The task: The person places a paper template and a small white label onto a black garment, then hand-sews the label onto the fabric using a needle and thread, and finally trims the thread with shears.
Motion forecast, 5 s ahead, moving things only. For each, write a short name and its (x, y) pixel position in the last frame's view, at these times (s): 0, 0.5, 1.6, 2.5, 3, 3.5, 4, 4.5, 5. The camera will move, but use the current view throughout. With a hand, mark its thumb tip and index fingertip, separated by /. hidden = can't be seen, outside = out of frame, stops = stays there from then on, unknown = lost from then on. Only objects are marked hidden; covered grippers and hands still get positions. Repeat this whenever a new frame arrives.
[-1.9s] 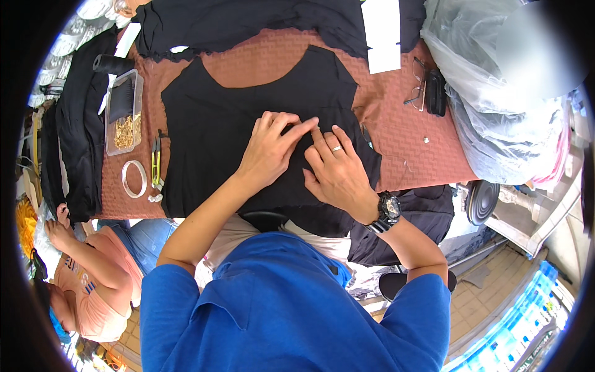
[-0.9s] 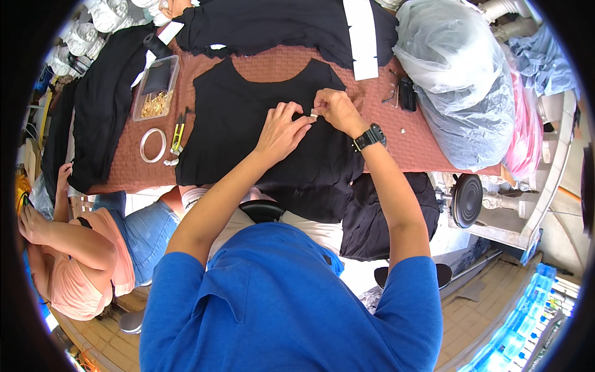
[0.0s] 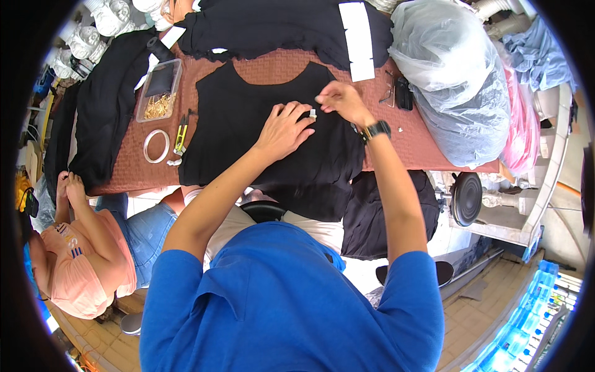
black sleeveless garment: (275, 139) (275, 139) (277, 132) (260, 118) (269, 120) (269, 123) (269, 121) (267, 126) (264, 131)
small white label: (312, 113) hidden (331, 102) (295, 128) (293, 140) (293, 139) (285, 142) (279, 130) (272, 138)
left hand: (310, 131)/(314, 116) (315, 137)/(314, 117) (209, 50)/(207, 49) (199, 123)/(198, 95) (264, 117)/(259, 102) (269, 118)/(264, 105) (277, 133)/(264, 108) (265, 119)/(284, 101) (254, 129)/(274, 110)
right hand: (317, 99)/(322, 98) (360, 129)/(361, 126) (359, 55)/(365, 59) (323, 83)/(329, 85) (367, 125)/(367, 119) (361, 118)/(362, 107) (377, 126)/(376, 120) (315, 99)/(313, 101) (273, 134)/(260, 135)

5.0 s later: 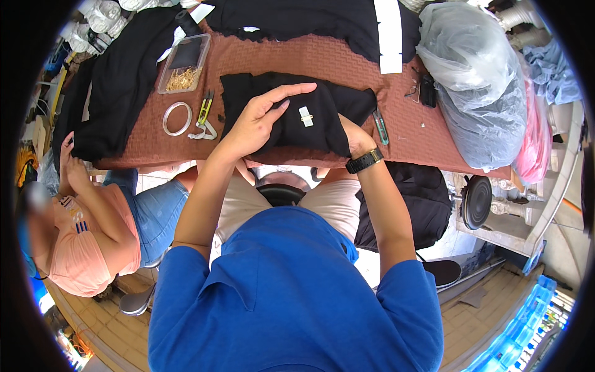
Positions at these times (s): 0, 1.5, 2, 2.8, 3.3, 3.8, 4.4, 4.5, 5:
left hand: (290, 105)/(312, 89) (306, 132)/(302, 85) (308, 131)/(304, 85) (310, 132)/(305, 86) (305, 129)/(298, 86) (302, 128)/(295, 84) (305, 127)/(301, 82) (308, 128)/(303, 82) (309, 130)/(303, 83)
right hand: (305, 114)/(290, 114) (319, 138)/(309, 121) (319, 138)/(310, 121) (320, 139)/(310, 120) (331, 117)/(334, 101) (376, 99)/(374, 96) (490, 144)/(496, 135) (394, 127)/(391, 119) (329, 128)/(324, 121)

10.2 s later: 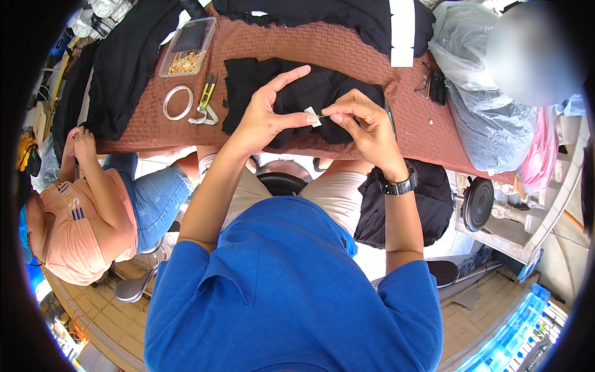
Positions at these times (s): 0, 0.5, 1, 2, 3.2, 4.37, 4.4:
right hand: (333, 119)/(328, 113) (324, 120)/(319, 114) (326, 115)/(324, 111) (345, 114)/(340, 109) (332, 114)/(326, 107) stops

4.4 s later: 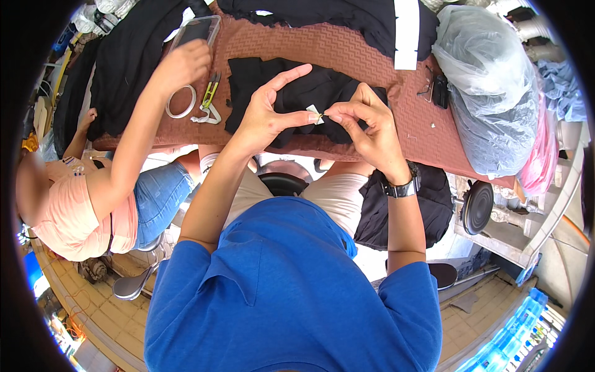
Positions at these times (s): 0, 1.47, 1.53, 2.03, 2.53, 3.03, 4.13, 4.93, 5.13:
left hand: (314, 121)/(311, 73) (318, 120)/(314, 74) (319, 119)/(314, 73) (318, 116)/(309, 69) (307, 113)/(297, 72) (309, 119)/(306, 86) (312, 121)/(319, 86) (311, 124)/(322, 94) (308, 119)/(314, 85)
right hand: (339, 119)/(329, 111) (334, 118)/(332, 107) (334, 117)/(332, 104) (329, 117)/(329, 112) (492, 311)/(517, 312) (327, 127)/(328, 122) (328, 122)/(326, 114) (319, 119)/(319, 116) (323, 111)/(327, 102)

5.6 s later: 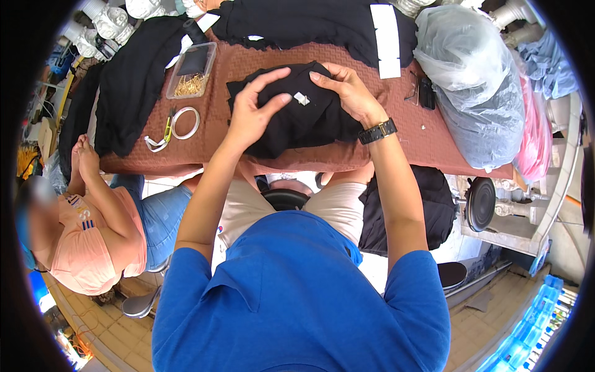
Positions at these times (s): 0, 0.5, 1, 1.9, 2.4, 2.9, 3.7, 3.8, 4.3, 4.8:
black sleeveless garment: (297, 108) (294, 112) (293, 116) (295, 118) (295, 118) (295, 117) (294, 118) (295, 117) (289, 116) (289, 115)
sewing needle with thread: hidden (296, 112) (299, 116) (306, 123) (305, 127) hidden hidden hidden hidden (271, 129)
left hand: (288, 99)/(286, 71) (252, 115)/(279, 143) (281, 121)/(289, 126) (281, 114)/(287, 115) (302, 123)/(298, 124) (299, 118)/(295, 120) (293, 119)/(299, 119) (292, 118)/(294, 120) (297, 123)/(286, 117) (296, 127)/(286, 122)
right hand: (313, 79)/(305, 75) (297, 98)/(288, 89) (316, 156)/(299, 153) (311, 125)/(313, 122) (310, 128)/(313, 125) (315, 127)/(315, 119) (312, 114)/(311, 109) (317, 119)/(317, 110) (303, 127)/(298, 120) (282, 128)/(284, 125)

